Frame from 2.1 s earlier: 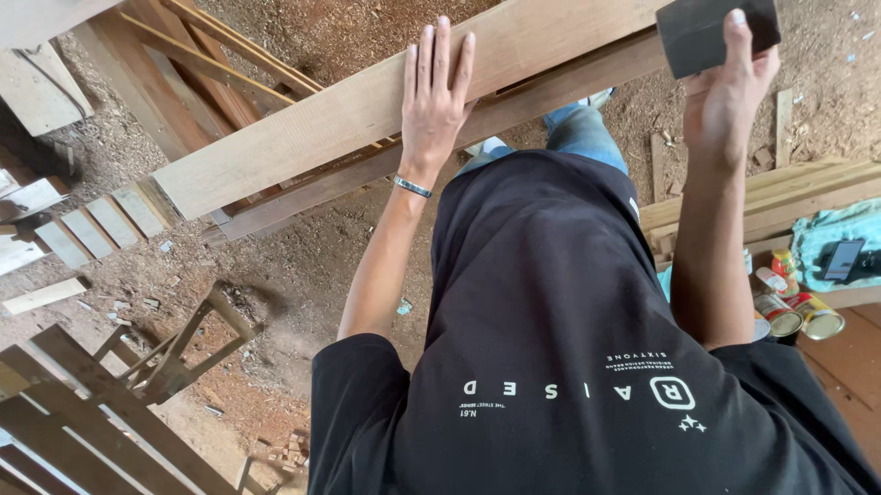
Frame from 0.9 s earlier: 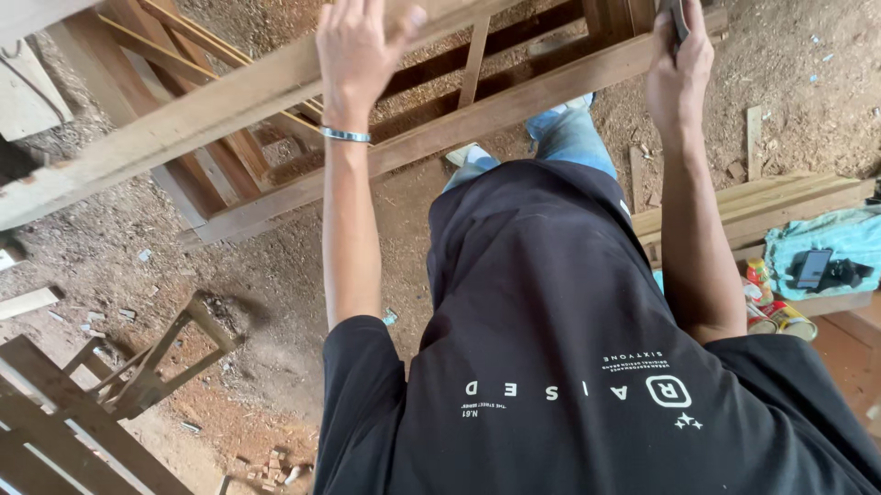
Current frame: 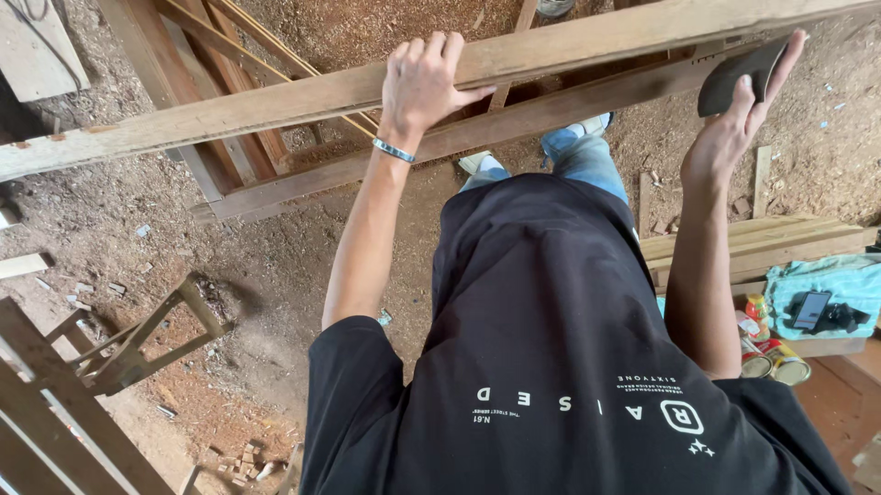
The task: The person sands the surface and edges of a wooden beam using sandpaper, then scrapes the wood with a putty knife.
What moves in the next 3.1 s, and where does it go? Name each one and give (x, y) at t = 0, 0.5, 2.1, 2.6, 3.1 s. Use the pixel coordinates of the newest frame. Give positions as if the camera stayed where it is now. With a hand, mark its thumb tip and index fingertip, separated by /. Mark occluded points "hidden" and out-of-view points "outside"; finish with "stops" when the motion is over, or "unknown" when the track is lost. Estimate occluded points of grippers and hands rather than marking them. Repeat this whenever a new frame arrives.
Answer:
long pale wooden beam: (420, 76) (405, 96) (436, 89) (429, 92) (425, 91)
dark sandpaper sheet: (736, 76) (689, 47) (657, 70) (660, 67) (663, 63)
left hand: (491, 92)/(450, 41) (487, 100)/(442, 56) (489, 104)/(447, 64) stops
right hand: (750, 79)/(800, 40) (713, 40)/(765, 19) (648, 71)/(668, 42) unknown

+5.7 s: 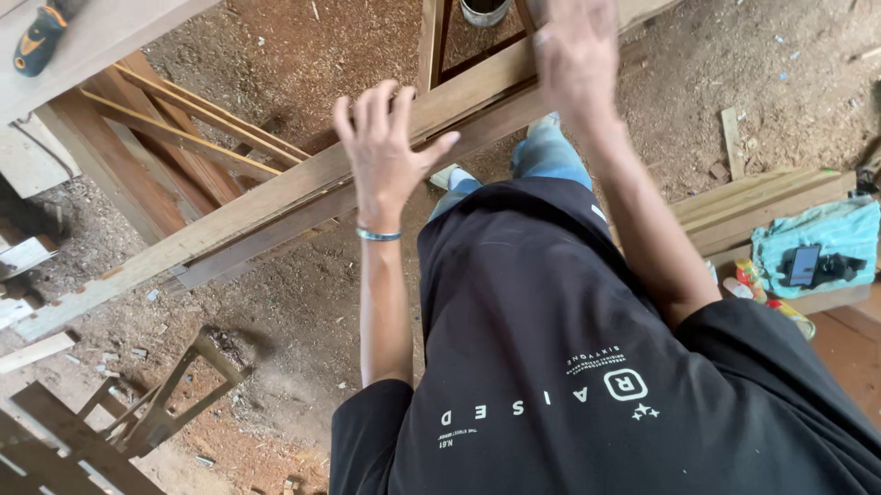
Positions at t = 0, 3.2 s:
long pale wooden beam: (385, 135) (340, 146)
left hand: (461, 135)/(409, 90) (364, 161)/(309, 147)

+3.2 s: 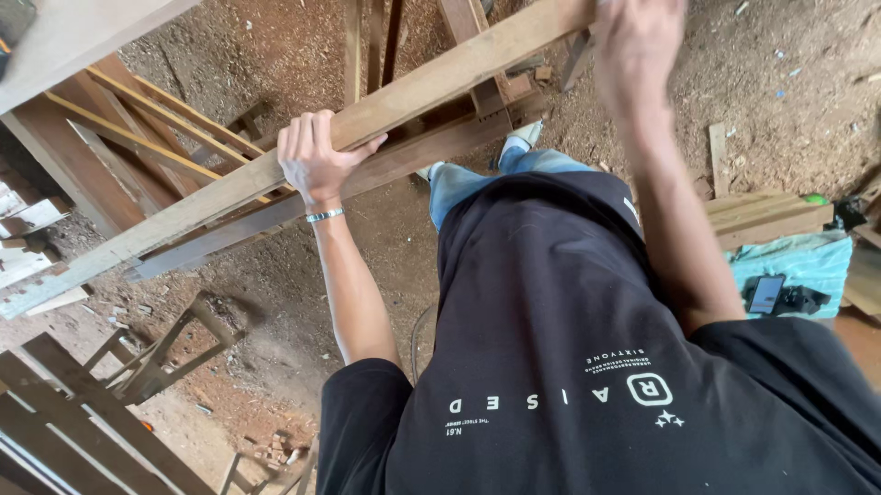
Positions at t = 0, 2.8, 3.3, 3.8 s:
left hand: (385, 139)/(328, 121) (367, 151)/(305, 142) stops

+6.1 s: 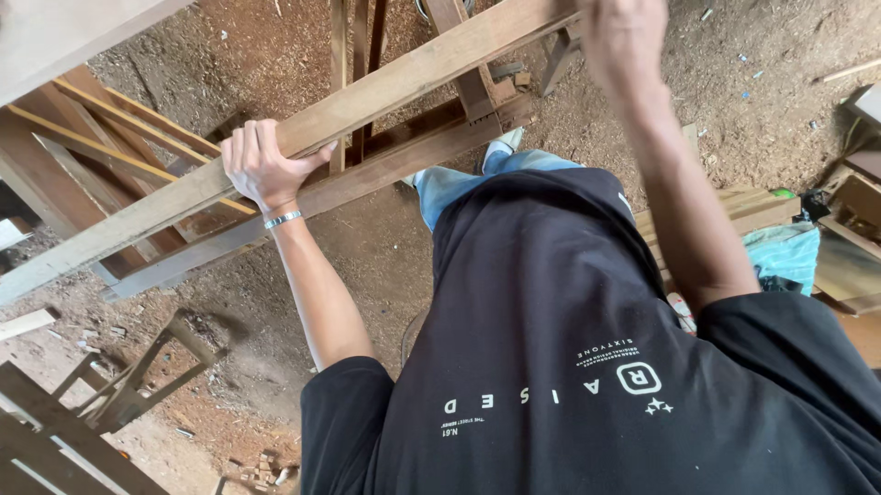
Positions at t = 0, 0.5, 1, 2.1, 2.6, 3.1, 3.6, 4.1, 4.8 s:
long pale wooden beam: (337, 113) (338, 111) (338, 112) (326, 122) (327, 117) (329, 108) (315, 118) (321, 134) (296, 142)
dark sandpaper sheet: hidden hidden hidden hidden hidden hidden outside (470, 68) (485, 30)
left hand: (335, 145)/(275, 135) (339, 142)/(276, 132) (338, 141)/(277, 133) (332, 146)/(271, 138) (334, 143)/(271, 136) (333, 136)/(269, 131) (335, 135)/(276, 128) (467, 114)/(439, 70) (513, 57)/(492, 15)

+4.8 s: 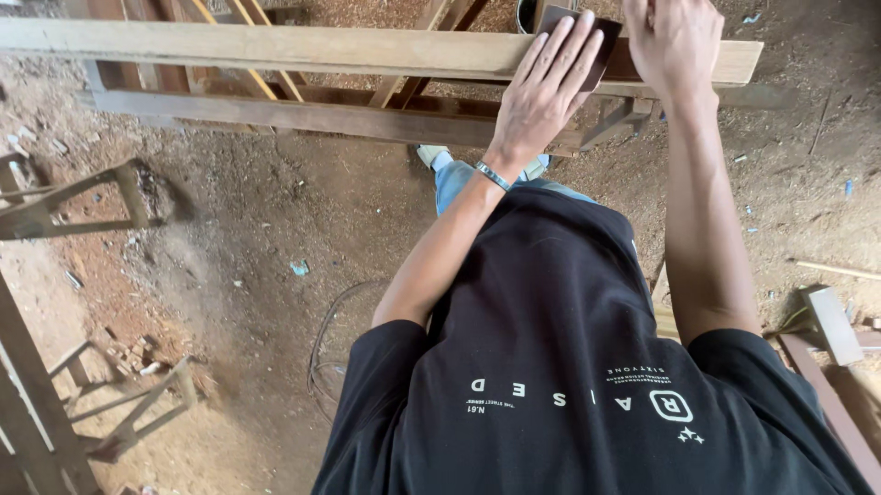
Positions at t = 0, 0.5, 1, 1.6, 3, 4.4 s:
long pale wooden beam: (344, 49) (342, 54) (344, 54) (336, 54) (445, 37) (448, 57)
dark sandpaper sheet: (578, 45) (497, 32) (472, 44) (452, 45) (442, 57) (286, 64)
left hand: (585, 85)/(595, 35) (539, 61)/(526, 19) (521, 62)/(521, 31) (498, 63)/(486, 29) (464, 82)/(458, 49) (327, 68)/(308, 41)
right hand: outside/(651, 1) (642, 0)/(651, 8) outside/(657, 11) outside/(646, 21) outside outside/(541, 25)

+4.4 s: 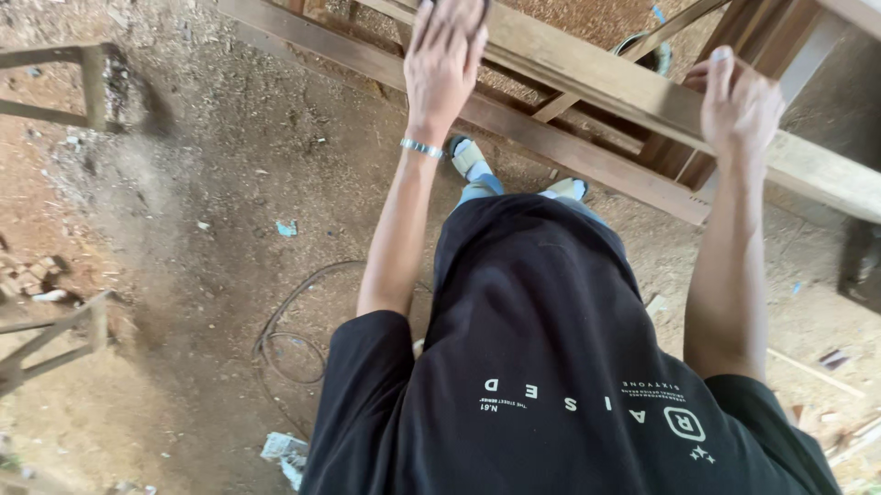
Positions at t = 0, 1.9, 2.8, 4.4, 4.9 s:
long pale wooden beam: (592, 71) (631, 61) (620, 73) (547, 67) (553, 77)
dark sandpaper sheet: (457, 11) hidden (555, 46) hidden outside
left hand: (498, 34)/outside outside/(486, 18) (568, 76)/(573, 36) unknown
right hand: (726, 50)/(696, 78) (710, 32)/(680, 59) (704, 53)/(684, 76) (583, 50)/(597, 92) (580, 53)/(592, 94)

